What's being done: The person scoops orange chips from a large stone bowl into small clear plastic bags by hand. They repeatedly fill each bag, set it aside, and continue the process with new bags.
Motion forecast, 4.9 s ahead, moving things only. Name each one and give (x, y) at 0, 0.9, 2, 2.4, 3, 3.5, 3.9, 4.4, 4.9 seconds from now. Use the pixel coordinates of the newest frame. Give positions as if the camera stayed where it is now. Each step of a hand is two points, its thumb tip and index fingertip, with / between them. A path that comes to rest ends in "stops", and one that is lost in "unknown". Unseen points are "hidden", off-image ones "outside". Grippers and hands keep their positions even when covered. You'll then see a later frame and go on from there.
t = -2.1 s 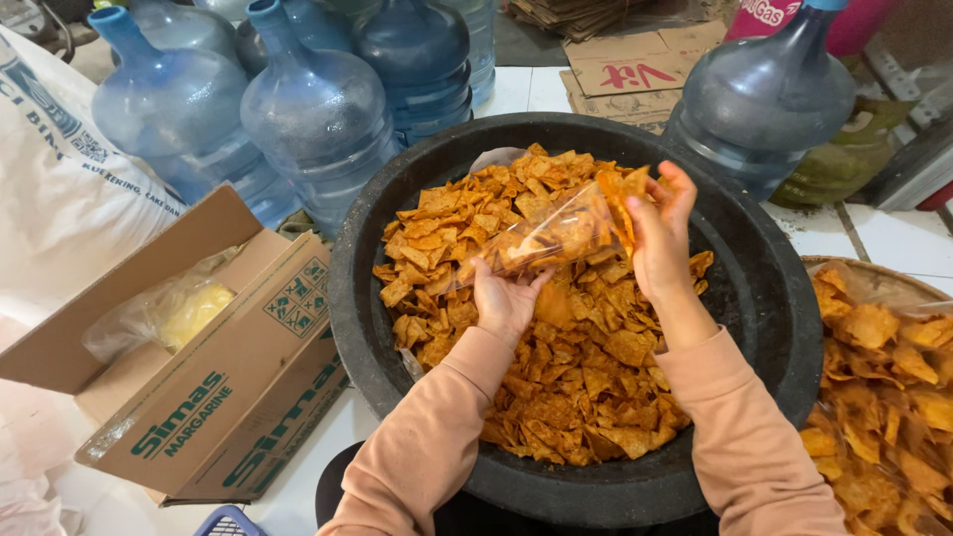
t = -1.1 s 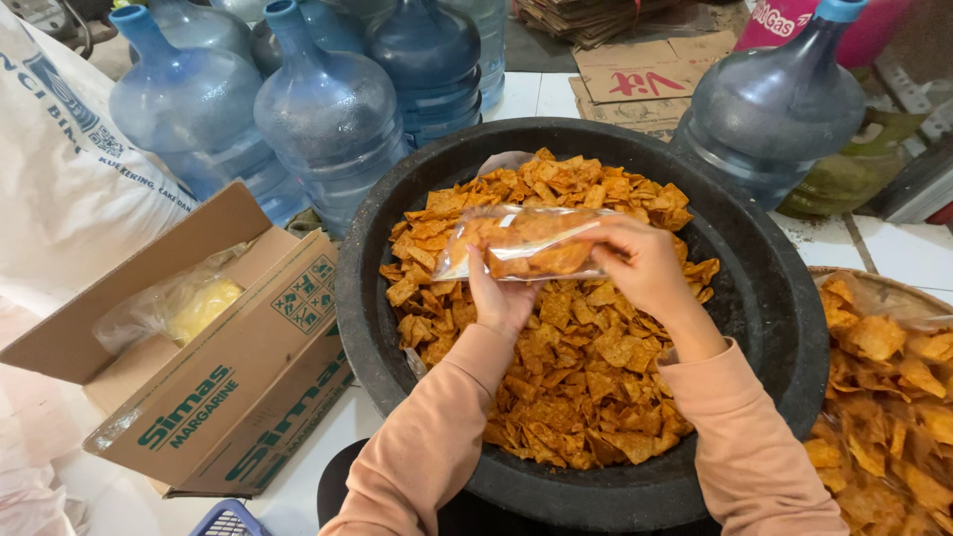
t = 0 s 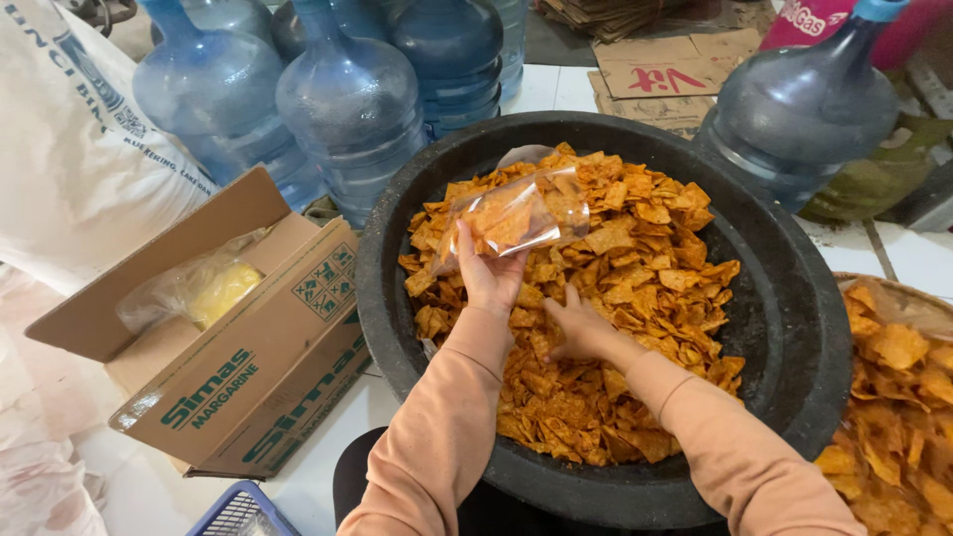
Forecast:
small clear plastic bag: (515, 217) (522, 230) (507, 219) (530, 237) (524, 237) (551, 238) (548, 229) outside outside
handful of orange chips: hidden hidden (608, 255) (604, 231) hidden hidden hidden hidden hidden
left hand: (457, 224)/(489, 213) (477, 231)/(503, 224) (455, 225)/(483, 216) (491, 230)/(520, 224) (481, 231)/(505, 227) (516, 229)/(549, 230) (542, 241)/(563, 233) (584, 252)/(575, 232) (581, 251)/(573, 233)
right hand: (551, 360)/(546, 302) (620, 229)/(615, 200) (607, 273)/(610, 244) (603, 244)/(603, 208) (589, 266)/(585, 249) (601, 250)/(600, 228) (585, 274)/(570, 241) (929, 203)/(940, 178) outside

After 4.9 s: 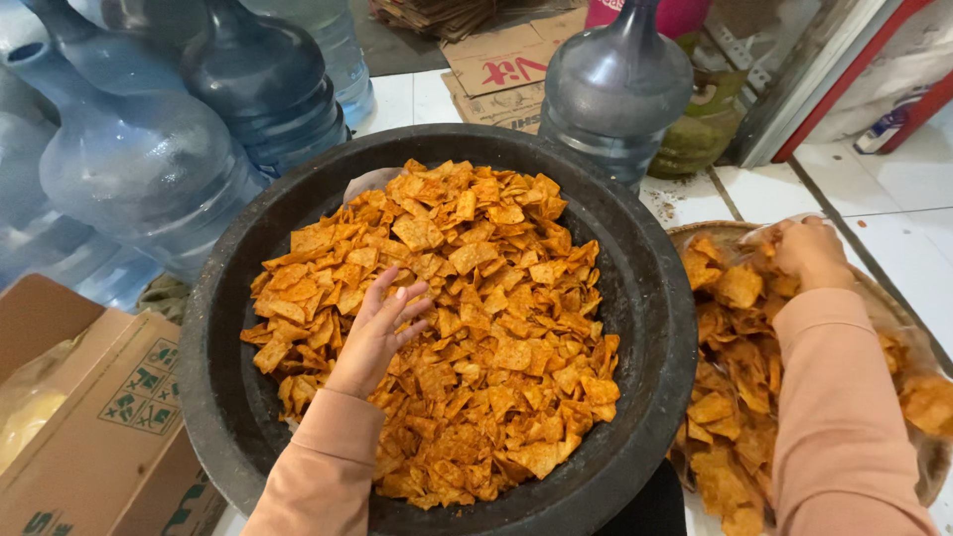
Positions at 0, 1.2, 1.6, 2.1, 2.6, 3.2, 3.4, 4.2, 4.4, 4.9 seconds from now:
small clear plastic bag: hidden hidden hidden hidden outside (65, 289) (104, 159) (360, 278) (371, 274) (454, 267)
left hand: (398, 290)/(397, 267) outside outside outside outside outside (49, 157)/(81, 171) (355, 273)/(317, 244) (380, 285)/(347, 244) (487, 389)/(482, 320)
right hand: (778, 244)/(776, 224) (420, 378)/(405, 351) (420, 372)/(410, 344) (423, 370)/(414, 346) (424, 373)/(415, 347) (431, 362)/(417, 329) (437, 350)/(424, 320) (385, 346)/(363, 315) (413, 318)/(398, 276) (432, 281)/(451, 227)

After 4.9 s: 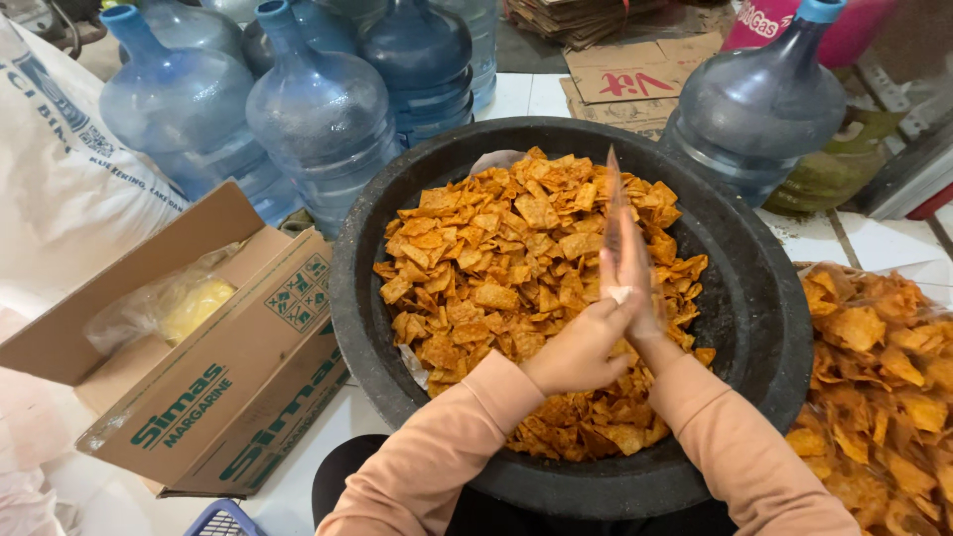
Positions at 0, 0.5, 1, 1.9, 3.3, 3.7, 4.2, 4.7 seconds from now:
small clear plastic bag: (619, 238) (608, 281) (500, 237) (554, 257) (558, 256) (542, 240) (541, 239) (556, 248)
handful of orange chips: hidden hidden hidden hidden hidden (661, 240) (665, 208) (621, 228)
left hand: (626, 357)/(637, 292) (592, 278)/(575, 242) (475, 211)/(445, 201) (482, 219)/(469, 229) (480, 217)/(476, 235) (463, 224)/(465, 241) (462, 228)/(460, 265) (482, 238)/(481, 267)
right hand: (594, 247)/(622, 202) (572, 258)/(579, 220) (573, 279)/(560, 260) (628, 298)/(656, 259) (670, 292)/(665, 260) (654, 258)/(654, 234) (681, 225)/(665, 188) (654, 197)/(651, 182)

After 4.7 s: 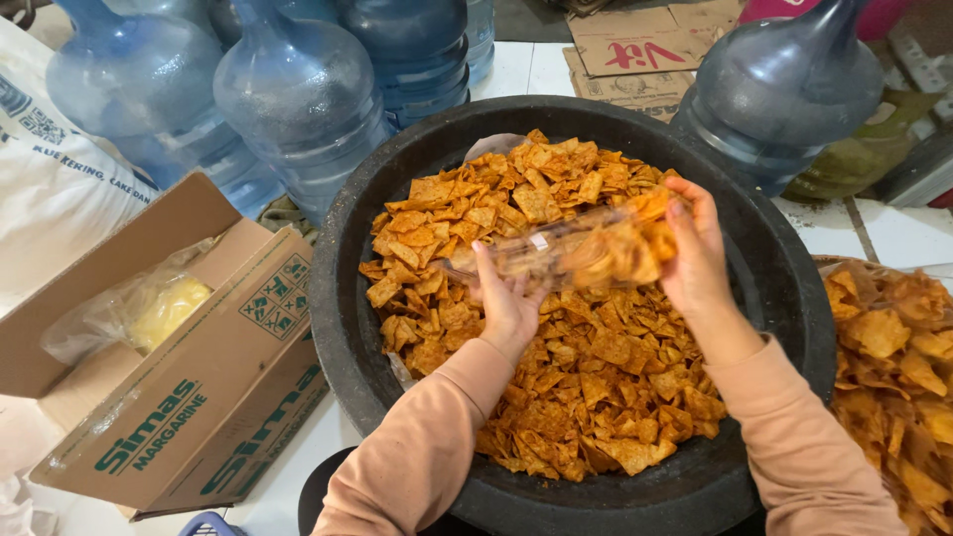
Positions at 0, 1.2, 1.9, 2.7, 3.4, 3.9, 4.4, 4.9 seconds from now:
small clear plastic bag: (558, 253) (530, 218) (532, 222) (531, 219) (534, 223) (532, 223) (539, 239) (545, 247)
handful of orange chips: hidden hidden hidden hidden hidden hidden (705, 178) (629, 230)
left hand: (478, 245)/(477, 270) (425, 239)/(480, 212) (427, 238)/(481, 217) (427, 236)/(482, 216) (431, 235)/(484, 217) (431, 236)/(483, 219) (445, 249)/(494, 230) (455, 254)/(502, 239)
right hand: (671, 206)/(667, 186) (623, 262)/(663, 252) (610, 271)/(630, 249) (613, 317)/(625, 262) (634, 295)/(639, 252) (636, 296)/(642, 258) (707, 174)/(726, 144) (685, 199)/(673, 184)

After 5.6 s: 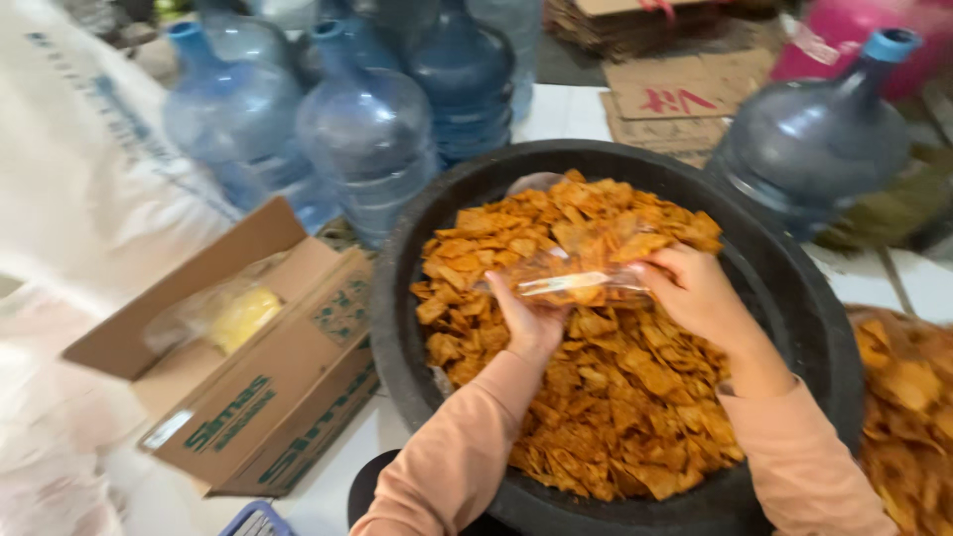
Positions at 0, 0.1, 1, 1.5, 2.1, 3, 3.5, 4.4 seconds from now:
small clear plastic bag: (581, 272) (582, 267) (561, 283) (534, 272) (552, 279) (559, 278) (564, 281) (567, 278)
left hand: (486, 276)/(540, 253) (488, 279)/(540, 255) (466, 265)/(527, 250) (483, 254)/(523, 247) (508, 267)/(541, 257) (503, 271)/(533, 262) (511, 273)/(542, 265) (510, 280)/(545, 265)
right hand: (634, 268)/(637, 263) (644, 264)/(645, 256) (600, 325)/(589, 275) (566, 324)/(554, 279) (596, 315)/(600, 297) (642, 408)/(639, 330) (645, 366)/(657, 315) (691, 267)/(725, 229)

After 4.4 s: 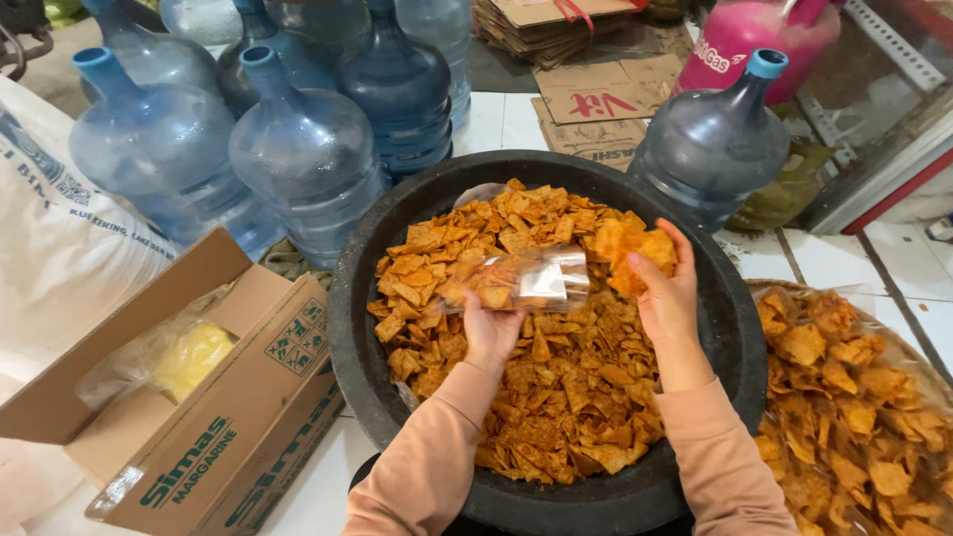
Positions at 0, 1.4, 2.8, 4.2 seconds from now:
small clear plastic bag: (518, 280) (492, 265) (491, 272) (493, 276)
left hand: (464, 287)/(496, 270) (455, 270)/(487, 256) (463, 271)/(486, 260) (476, 272)/(498, 265)
right hand: (628, 262)/(654, 225) (558, 271)/(545, 252) (569, 283)/(566, 272) (565, 284)/(544, 266)

